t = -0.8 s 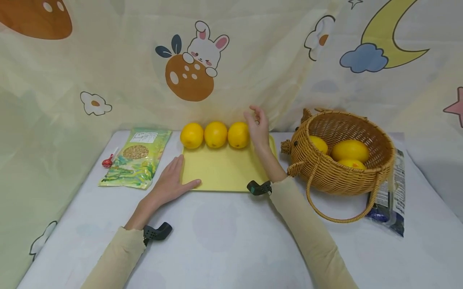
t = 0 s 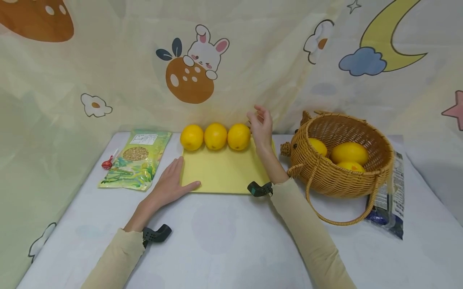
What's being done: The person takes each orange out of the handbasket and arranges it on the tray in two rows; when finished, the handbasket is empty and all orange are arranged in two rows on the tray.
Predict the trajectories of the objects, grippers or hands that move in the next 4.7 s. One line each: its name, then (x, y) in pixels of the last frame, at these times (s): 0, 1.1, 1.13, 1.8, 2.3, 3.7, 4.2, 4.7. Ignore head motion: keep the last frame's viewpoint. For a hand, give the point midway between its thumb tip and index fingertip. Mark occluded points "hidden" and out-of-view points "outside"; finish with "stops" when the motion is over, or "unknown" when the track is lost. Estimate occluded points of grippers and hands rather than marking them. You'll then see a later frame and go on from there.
right hand: (253, 108) (293, 67) (297, 68) (320, 126) (314, 135) (311, 141) stops

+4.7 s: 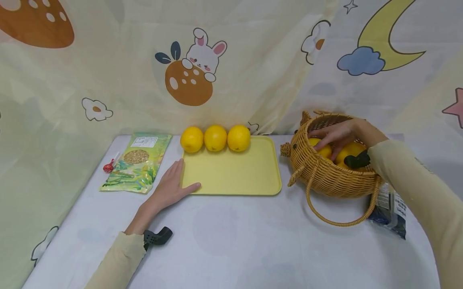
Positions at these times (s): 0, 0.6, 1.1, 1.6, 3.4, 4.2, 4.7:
orange: (319, 149) (318, 145) (321, 142) (324, 138) hidden (244, 98) (243, 115)
right hand: (314, 143) (313, 139) (315, 134) (318, 130) unknown

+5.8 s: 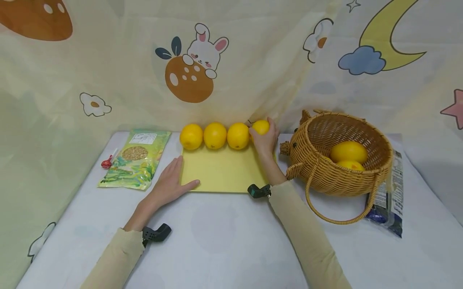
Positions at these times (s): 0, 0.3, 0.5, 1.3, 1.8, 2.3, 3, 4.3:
orange: (349, 153) (349, 153) (349, 153) (349, 153) (349, 153) (349, 153) (349, 153) (326, 150)
right hand: (261, 122) (262, 123) (261, 120) (236, 112) (229, 115) (229, 123) (331, 115) (328, 140)

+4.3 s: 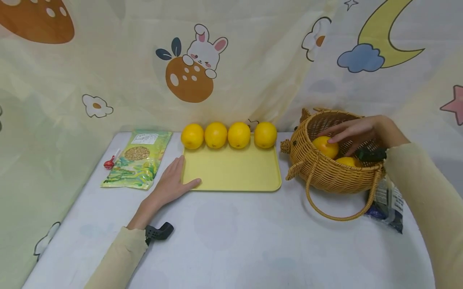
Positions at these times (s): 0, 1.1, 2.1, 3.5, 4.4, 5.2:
orange: (326, 148) (329, 146) (327, 145) (326, 143) (326, 137) (299, 115)
right hand: (327, 138) (320, 144) (322, 139) (325, 135) (327, 130) (298, 107)

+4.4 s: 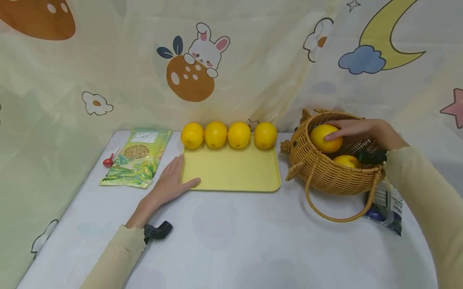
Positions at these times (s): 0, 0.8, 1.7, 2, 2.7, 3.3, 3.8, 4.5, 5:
orange: (326, 138) (300, 115) (201, 138) (192, 148) (190, 159) stops
right hand: (328, 131) (300, 108) (198, 129) (188, 139) (186, 151) (186, 151) (186, 150) (213, 115) (224, 110)

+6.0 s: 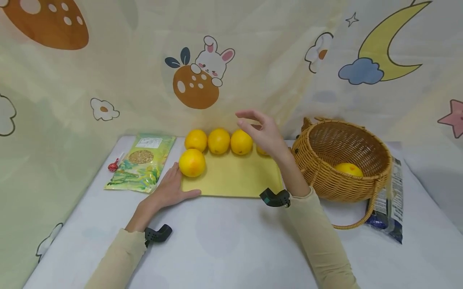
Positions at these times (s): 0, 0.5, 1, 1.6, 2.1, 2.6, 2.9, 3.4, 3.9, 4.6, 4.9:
orange: hidden hidden hidden hidden hidden hidden hidden (324, 161) (322, 153) (324, 149) (326, 147)
right hand: (238, 118) (303, 102) (328, 123) (316, 149) (316, 157) (314, 164) (314, 165) (314, 156) (318, 145) (321, 141) (323, 140)

